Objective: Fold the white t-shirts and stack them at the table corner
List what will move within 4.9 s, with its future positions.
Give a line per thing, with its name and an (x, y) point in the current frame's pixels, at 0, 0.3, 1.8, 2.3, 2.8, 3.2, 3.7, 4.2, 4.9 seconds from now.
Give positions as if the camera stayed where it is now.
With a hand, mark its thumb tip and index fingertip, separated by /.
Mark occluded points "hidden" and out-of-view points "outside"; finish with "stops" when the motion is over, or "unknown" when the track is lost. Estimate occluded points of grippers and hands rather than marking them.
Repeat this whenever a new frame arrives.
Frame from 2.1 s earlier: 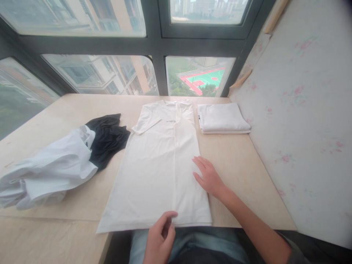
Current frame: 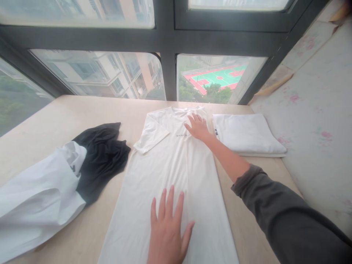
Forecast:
cream-white t-shirt: (171, 176) (171, 176) (193, 185) (192, 183) (190, 186) (187, 190) (190, 187) (190, 172) (198, 182)
left hand: (185, 218)/(183, 193) (156, 217)/(150, 196) unknown
right hand: (186, 124)/(188, 117) (190, 150)/(192, 139) (181, 123)/(181, 123) (181, 127)/(179, 119) (197, 163)/(192, 152) (214, 235)/(203, 220) (218, 252)/(207, 232) (214, 213)/(205, 199) outside/(227, 262)

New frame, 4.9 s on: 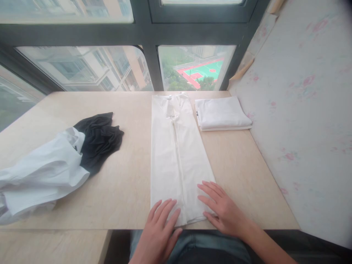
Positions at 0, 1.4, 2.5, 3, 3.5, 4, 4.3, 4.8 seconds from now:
cream-white t-shirt: (179, 150) (179, 172) (177, 152) stops
right hand: (208, 210)/(199, 199) (234, 201)/(224, 200) (207, 158)/(200, 153) (214, 178)/(211, 172) (214, 182)/(211, 174) stops

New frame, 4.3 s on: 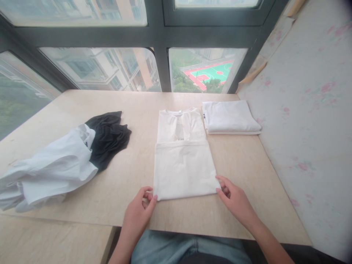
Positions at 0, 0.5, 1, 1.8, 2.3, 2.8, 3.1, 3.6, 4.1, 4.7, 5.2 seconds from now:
cream-white t-shirt: (183, 154) (183, 153) (184, 156) (183, 176) (184, 181) (182, 188) (177, 156) (176, 152) (177, 151) (189, 173) (185, 173)
left hand: (156, 195)/(152, 192) (160, 196)/(157, 192) (156, 198)/(154, 208) (173, 243)/(173, 231) (155, 248)/(169, 242) (134, 225)/(134, 219) (146, 141)/(145, 135) (157, 137)/(154, 128) (178, 153)/(175, 142) (187, 174)/(185, 160) (158, 170)/(154, 168)
right hand: (218, 189)/(215, 179) (218, 189)/(215, 179) (220, 188)/(217, 178) (222, 225)/(214, 215) (223, 237)/(212, 230) (243, 213)/(238, 209) (207, 129)/(205, 123) (195, 133)/(192, 125) (181, 150)/(178, 141) (202, 164)/(206, 153) (212, 164)/(215, 162)

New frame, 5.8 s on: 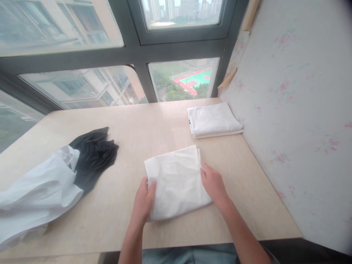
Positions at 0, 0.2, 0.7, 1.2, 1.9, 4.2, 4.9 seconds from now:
cream-white t-shirt: (176, 182) (177, 182) (206, 127) (210, 117) (210, 118) (214, 120) (214, 120)
white t-shirt with black slogan: (36, 197) (36, 197) (36, 197) (36, 197) (36, 197) (160, 196) (161, 200)
left hand: (155, 181)/(154, 182) (158, 179)/(157, 175) (182, 119)/(179, 112) (195, 123)/(190, 117) (196, 126)/(191, 117) (160, 151)/(153, 144) (158, 177)/(158, 170)
right hand: (203, 169)/(198, 167) (205, 167)/(199, 163) (232, 109)/(227, 104) (229, 117)/(231, 111) (227, 115)/(224, 112) (196, 152)/(192, 149) (193, 154)/(190, 153)

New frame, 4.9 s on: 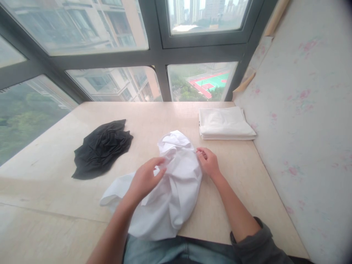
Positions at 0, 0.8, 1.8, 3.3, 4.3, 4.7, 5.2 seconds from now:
white t-shirt with black slogan: (164, 189) (158, 192) (154, 194) (200, 193) (190, 190) (189, 189) (191, 184)
left hand: (164, 167)/(165, 161) (126, 178)/(125, 173) (132, 196)/(137, 189) (167, 169)/(172, 167) (160, 189)/(164, 182) (152, 212)/(166, 195) (179, 191)/(186, 181)
right hand: (199, 152)/(196, 151) (186, 172)/(186, 159) (158, 166)/(155, 159) (241, 194)/(235, 190) (220, 182)/(221, 179) (225, 190)/(216, 179) (191, 210)/(188, 200)

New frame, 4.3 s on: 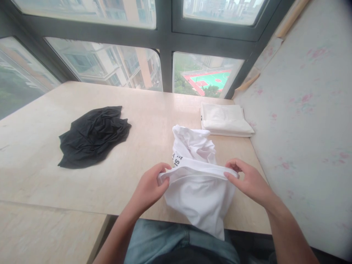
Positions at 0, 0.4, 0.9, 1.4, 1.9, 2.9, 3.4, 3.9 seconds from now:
white t-shirt with black slogan: (197, 180) (196, 179) (199, 174) (200, 185) (217, 168) (183, 158) (172, 155) (171, 152)
left hand: (167, 179)/(170, 172) (158, 202)/(173, 185) (189, 181)/(193, 171) (225, 168)/(242, 169) (170, 126)/(174, 129) unknown
right hand: (226, 172)/(226, 170) (230, 180)/(220, 171) (202, 198)/(197, 189) (172, 256)/(169, 229) (255, 188)/(253, 185) unknown

